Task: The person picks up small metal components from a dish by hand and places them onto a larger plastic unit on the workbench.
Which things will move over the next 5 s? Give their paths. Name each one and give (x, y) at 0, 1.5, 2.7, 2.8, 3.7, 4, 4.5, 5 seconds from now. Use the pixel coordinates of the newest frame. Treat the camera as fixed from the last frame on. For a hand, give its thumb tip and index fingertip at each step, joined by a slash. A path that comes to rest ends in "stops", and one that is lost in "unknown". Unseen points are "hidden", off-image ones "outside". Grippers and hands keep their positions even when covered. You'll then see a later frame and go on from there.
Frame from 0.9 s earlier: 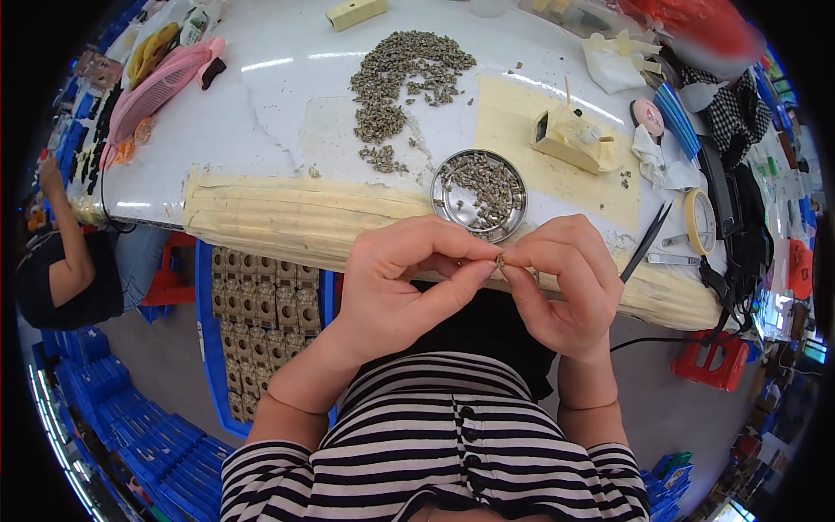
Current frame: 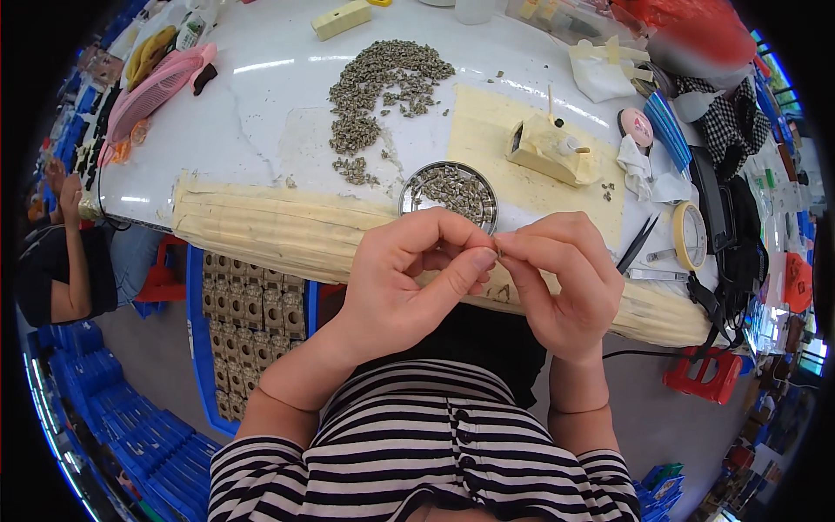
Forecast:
small metal component: (494, 244) (497, 256) (493, 249) (495, 249) (498, 248) (501, 251) (505, 260) (505, 260)

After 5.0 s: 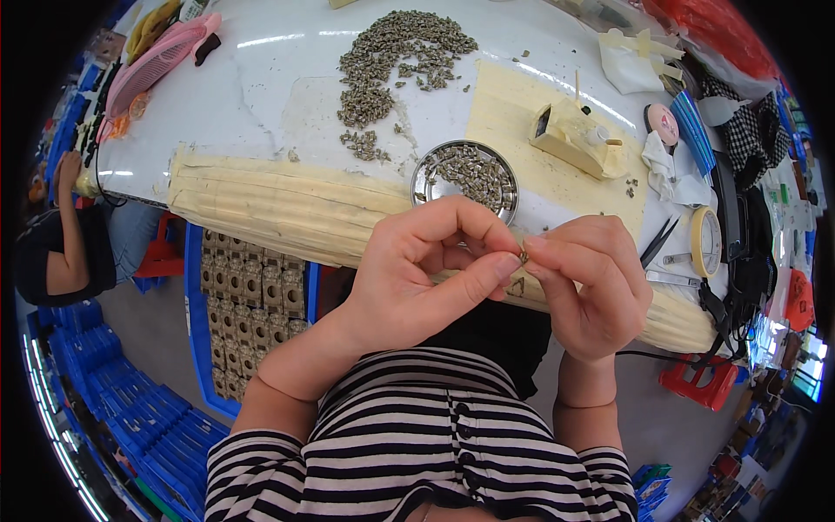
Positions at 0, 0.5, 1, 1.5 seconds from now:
left hand: (502, 264)/(506, 250) (502, 265)/(506, 248) (499, 254)/(508, 246) (495, 244)/(500, 236)

